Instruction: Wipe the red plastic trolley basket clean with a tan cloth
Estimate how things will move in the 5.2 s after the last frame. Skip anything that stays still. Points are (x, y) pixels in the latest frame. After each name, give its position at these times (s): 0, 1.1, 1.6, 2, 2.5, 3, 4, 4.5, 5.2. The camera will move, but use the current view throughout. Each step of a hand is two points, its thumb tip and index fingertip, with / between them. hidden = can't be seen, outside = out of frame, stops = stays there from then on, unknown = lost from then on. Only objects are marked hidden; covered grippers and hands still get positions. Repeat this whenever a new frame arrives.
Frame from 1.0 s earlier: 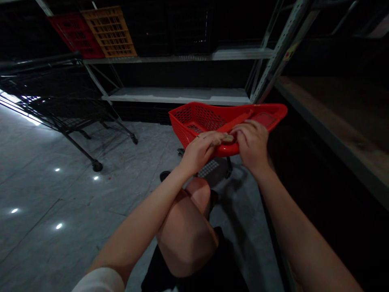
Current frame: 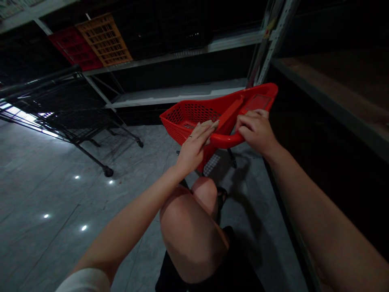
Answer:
red plastic shopping trolley: (210, 118) (190, 124) (195, 122) (196, 119) (199, 121) (199, 122) stops
tan cloth: (211, 130) (212, 131) (219, 147) (227, 140) (217, 152) (206, 161) (211, 161) (213, 157) (210, 162)
left hand: (206, 140)/(219, 128) (201, 148)/(216, 147) (203, 158)/(215, 158) (210, 145)/(227, 146) (200, 156)/(213, 156) (193, 164)/(203, 165) (199, 167)/(208, 167) (202, 165)/(210, 163) (196, 167)/(206, 165)
right hand: (237, 128)/(239, 131) (228, 106)/(232, 118) (225, 104)/(231, 116) (229, 102)/(234, 116) (228, 104)/(234, 116) (231, 106)/(235, 116) (232, 105)/(234, 116) (234, 106)/(236, 115) (235, 105)/(237, 115)

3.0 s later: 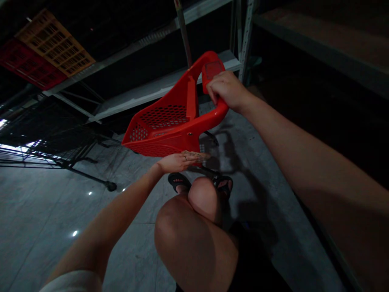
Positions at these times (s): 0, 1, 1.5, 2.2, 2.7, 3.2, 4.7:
tan cloth: (201, 157) (206, 156) (207, 151) (206, 157) (206, 161) (202, 162) (192, 131)
left hand: (187, 164)/(198, 162) (195, 165)/(205, 163) (198, 163)/(206, 159) (192, 165)/(202, 161) (196, 167)/(206, 164) (196, 167)/(206, 168) (177, 142)/(188, 135)
right hand: (210, 91)/(217, 103) (210, 89)/(215, 103) (212, 90)/(216, 101) (214, 89)/(217, 101) (215, 88)/(210, 97) (188, 138)/(177, 131) (203, 113)/(199, 109)

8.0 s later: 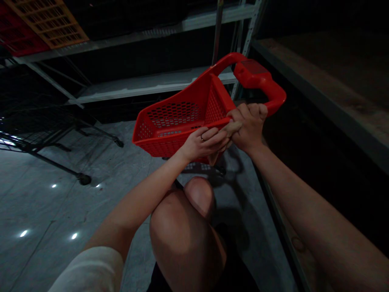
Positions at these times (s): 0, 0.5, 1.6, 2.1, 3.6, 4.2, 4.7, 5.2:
tan cloth: (221, 142) (212, 154) (213, 141) (208, 142) (220, 144) (203, 155) (221, 149) (189, 155)
left hand: (214, 145)/(227, 143) (201, 155)/(210, 152) (205, 150)/(211, 148) (199, 152)/(209, 151) (213, 152)/(216, 151) (200, 164)/(205, 163) (215, 161)/(218, 160) (191, 159)/(188, 159)

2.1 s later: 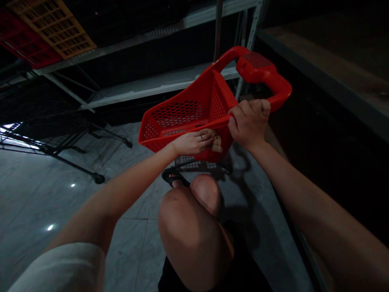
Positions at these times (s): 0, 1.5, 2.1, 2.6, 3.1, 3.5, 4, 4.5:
tan cloth: (213, 140) (226, 141) (209, 153) (227, 146) (195, 152) (222, 158) (212, 151) (201, 144)
left hand: (204, 149)/(214, 148) (218, 149)/(222, 148) (206, 162)/(211, 161) (221, 158)/(224, 157) (197, 157)/(193, 157) (218, 167)/(218, 171) unknown
right hand: (229, 119)/(227, 115) (230, 116)/(227, 116) (230, 121)/(227, 113) (232, 116)/(228, 110) (231, 117)/(228, 112) (232, 115)/(226, 111) (232, 117)/(229, 112) (235, 115)/(233, 110)

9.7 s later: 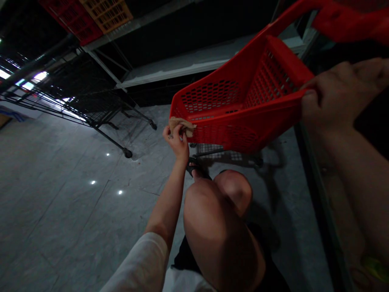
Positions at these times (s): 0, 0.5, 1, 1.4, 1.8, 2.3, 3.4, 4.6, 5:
red plastic shopping trolley: (246, 97) (246, 97) (245, 97) (244, 98) (246, 98) (246, 98) (260, 97) (250, 85) (249, 87)
tan cloth: (184, 127) (201, 135) (205, 143) (221, 135) (225, 137) (202, 157) (210, 138) (203, 120) (230, 132)
left hand: (181, 134)/(180, 128) (196, 138)/(197, 138) (202, 146)/(205, 145) (215, 140)/(219, 138) (216, 140)/(224, 137) (201, 153)/(203, 154) (217, 134)/(217, 132) (200, 117)/(200, 117) (232, 134)/(237, 127)
right hand: (299, 92)/(302, 87) (299, 91)/(301, 87) (297, 92)/(299, 87) (296, 93)/(296, 89) (296, 92)/(297, 89) (295, 92)/(296, 92) (259, 118)/(262, 123) (248, 107)/(248, 113) (252, 107)/(251, 113)

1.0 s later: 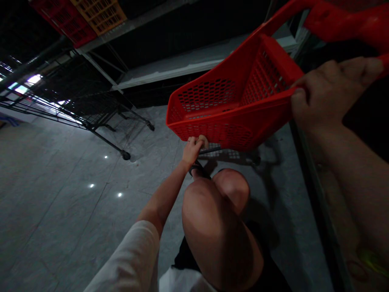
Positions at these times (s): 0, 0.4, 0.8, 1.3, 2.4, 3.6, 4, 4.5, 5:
red plastic shopping trolley: (240, 96) (239, 97) (241, 97) (241, 97) (255, 95) (245, 84) (244, 85) (250, 81) (257, 87)
tan cloth: (203, 142) (218, 133) (222, 136) (200, 156) (207, 137) (199, 119) (227, 131) (215, 124) (247, 134)
left hand: (200, 145)/(203, 144) (212, 139)/(216, 137) (213, 139)/(221, 136) (198, 152)/(201, 153) (214, 133)/(214, 131) (197, 116)/(197, 116) (228, 132)/(233, 125) (214, 125)/(216, 120) (240, 135)/(246, 128)
right hand: (290, 90)/(292, 85) (290, 90)/(290, 87) (290, 90)/(290, 87) (288, 90)/(290, 90) (254, 117)/(258, 121) (244, 105)/(244, 111) (248, 105)/(247, 112) (249, 107)/(246, 110) (272, 126)/(270, 134)

